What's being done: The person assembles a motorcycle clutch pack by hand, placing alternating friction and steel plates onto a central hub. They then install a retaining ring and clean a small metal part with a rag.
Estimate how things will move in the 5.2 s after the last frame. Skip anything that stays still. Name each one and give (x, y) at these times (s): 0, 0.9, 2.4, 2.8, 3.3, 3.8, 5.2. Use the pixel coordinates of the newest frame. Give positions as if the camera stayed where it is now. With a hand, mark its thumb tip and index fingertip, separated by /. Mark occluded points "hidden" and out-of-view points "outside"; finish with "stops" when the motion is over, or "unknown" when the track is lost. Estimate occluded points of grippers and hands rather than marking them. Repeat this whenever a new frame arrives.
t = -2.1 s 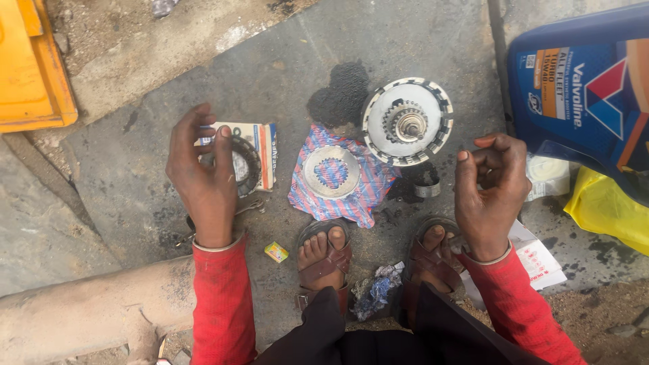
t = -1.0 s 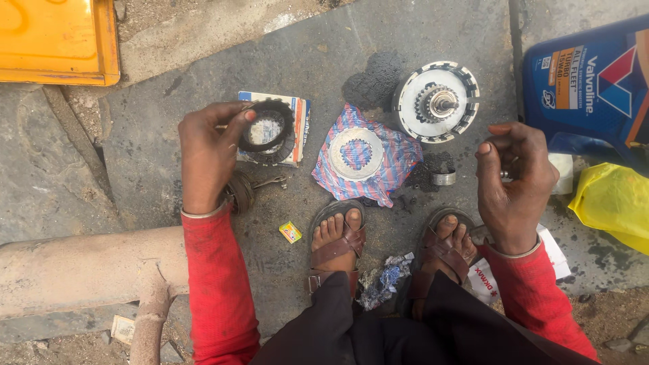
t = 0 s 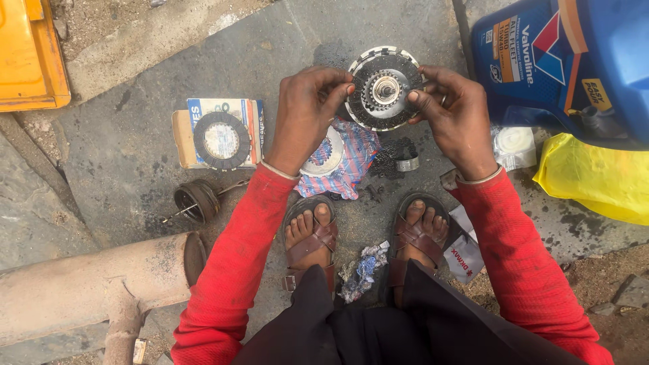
steel plate with inner teeth: (319, 152) (319, 152) (319, 152) (319, 152) (319, 152) (319, 152) (310, 143)
left hand: (350, 88)/(346, 80) (351, 79)/(346, 82) (357, 93)/(352, 60) (362, 92)/(352, 68) (360, 89)/(352, 66) (356, 81)/(339, 76) (301, 142)/(287, 134)
right hand: (410, 97)/(415, 68) (409, 93)/(417, 62) (407, 84)/(415, 69) (409, 86)/(416, 69) (404, 85)/(419, 68) (422, 87)/(414, 70) (404, 159)/(390, 151)

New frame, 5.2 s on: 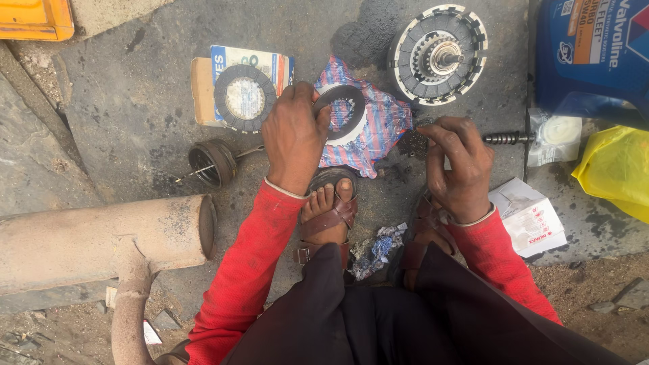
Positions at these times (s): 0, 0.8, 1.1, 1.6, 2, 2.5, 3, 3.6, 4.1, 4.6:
steel plate with inner teeth: (338, 112) (451, 75) (429, 75) (433, 72) (431, 70) (434, 70) (433, 67) (439, 58) stops
left hand: (325, 109)/(312, 99) (432, 43)/(426, 17) (390, 71)/(391, 49) (402, 75)/(403, 38) (404, 72)/(411, 35) (399, 82)/(395, 28) (403, 84)/(399, 31) (235, 88)/(215, 62) (230, 104)/(216, 93) (236, 96)/(232, 86)
right hand: (438, 139)/(426, 129) (481, 82)/(465, 76) (449, 92)/(450, 78) (450, 102)/(466, 84) (451, 104)/(457, 96) (438, 117)/(458, 105) (443, 115)/(474, 97) (498, 104)/(516, 95) (498, 103)/(510, 92) (499, 106)/(509, 100)

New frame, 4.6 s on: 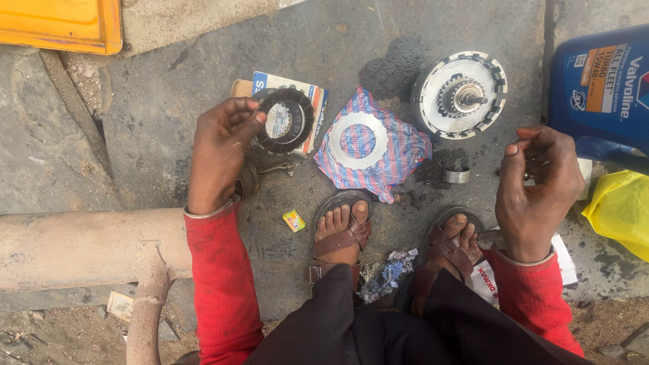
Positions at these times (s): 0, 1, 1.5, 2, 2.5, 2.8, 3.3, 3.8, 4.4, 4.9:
dark friction plate: (281, 120) (459, 142) (461, 98) stops
dark friction plate: (288, 126) (288, 126) (288, 126) (288, 126) (288, 126) (288, 126) (288, 126) (272, 118) (396, 122) (468, 120)
left hand: (263, 116)/(259, 106) (404, 140)/(410, 118) (420, 106)/(420, 81) (417, 102)/(419, 79) (418, 91)/(416, 81) (421, 89)/(418, 63) (254, 109)/(242, 93) (255, 114)/(248, 121) (361, 139)/(363, 136) (416, 126)/(411, 112)
right hand: (513, 143)/(523, 139) (494, 144)/(492, 126) (487, 102)/(495, 82) (480, 101)/(494, 77) (483, 93)/(494, 73) (488, 106)/(480, 90) (526, 150)/(522, 128) (421, 180)/(412, 163) (429, 171)/(432, 142) (487, 137)/(489, 123)

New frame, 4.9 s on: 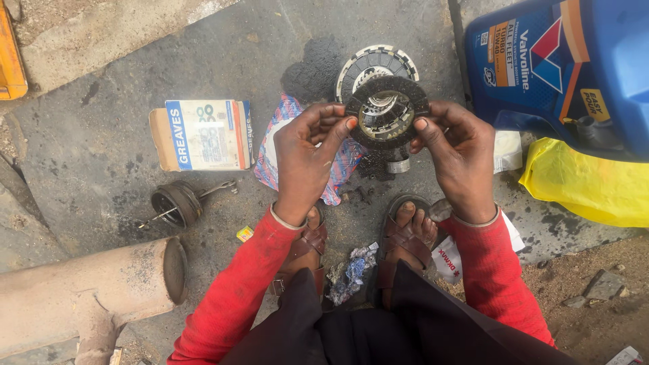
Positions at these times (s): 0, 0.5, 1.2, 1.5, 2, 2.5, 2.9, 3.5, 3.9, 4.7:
dark friction plate: (386, 113) (376, 94) (378, 90) (377, 88) (377, 88) (377, 88) (377, 88) hidden hidden hidden
silver plate with outer tabs: (278, 144) (278, 144) (278, 144) (278, 144) (278, 144) (274, 164) (376, 75) (380, 91) stops
left hand: (350, 123)/(344, 110) (337, 98)/(334, 82) (356, 107)/(347, 81) (331, 101)/(323, 79) (285, 152)/(271, 130) (274, 160)/(272, 143) (345, 123)/(357, 109) (343, 122)/(337, 88) (345, 119)/(339, 85) (346, 104)/(343, 74)
right hand: (419, 124)/(420, 110) (394, 126)/(403, 113) (400, 119)/(429, 98) (420, 118)/(438, 103) (416, 133)/(427, 121) (394, 154)/(397, 136) (413, 145)/(414, 129) (398, 126)/(418, 91) (393, 120)/(411, 86) (388, 123)/(415, 95)

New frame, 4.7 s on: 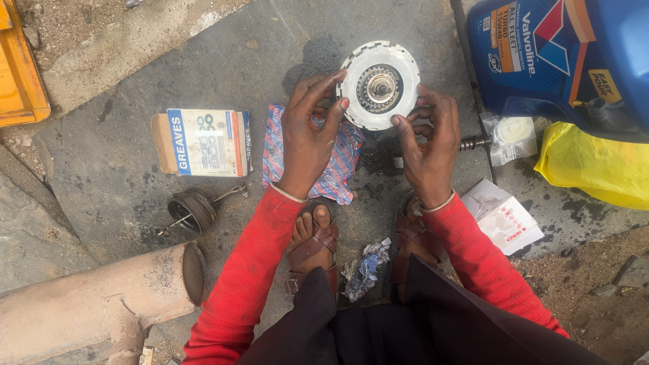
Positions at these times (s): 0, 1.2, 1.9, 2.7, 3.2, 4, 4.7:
left hand: (349, 102)/(344, 72) (349, 84)/(352, 58) (355, 102)/(349, 68) (349, 87)/(350, 59) (348, 82)/(350, 56) (345, 84)/(347, 59) (342, 82)/(319, 40)
right hand: (394, 117)/(419, 87) (404, 106)/(418, 90) (411, 109)/(412, 99) (406, 103)/(415, 93) (399, 106)/(411, 100) (420, 121)/(411, 99) (436, 124)/(420, 86)

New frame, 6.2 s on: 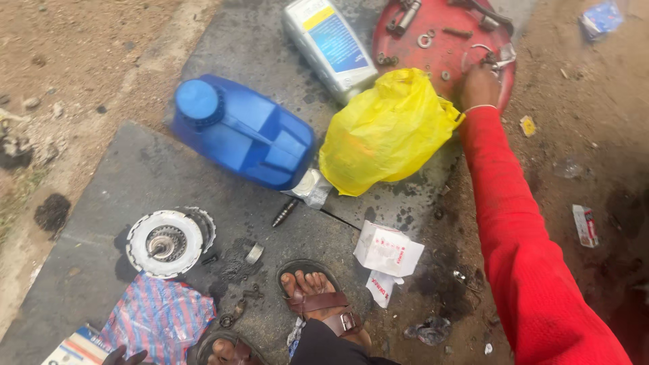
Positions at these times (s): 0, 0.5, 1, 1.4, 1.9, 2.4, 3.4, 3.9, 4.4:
thin metal retaining ring: (479, 59) (374, 126) (258, 201) (156, 267) (229, 256) (170, 316) (194, 308) (201, 254) (178, 266)
crumpled blue-white rag: (295, 338) (295, 338) (232, 319) (177, 303) (98, 358) (138, 347) outside outside (216, 314)
left hand: (155, 339)/(147, 324) (247, 347)/(238, 321) (317, 309)/(315, 282) (179, 290)/(189, 272) (141, 333)/(100, 340) (181, 330)/(165, 313) (163, 340)/(142, 327) outside/(124, 364) (246, 302)/(231, 290)

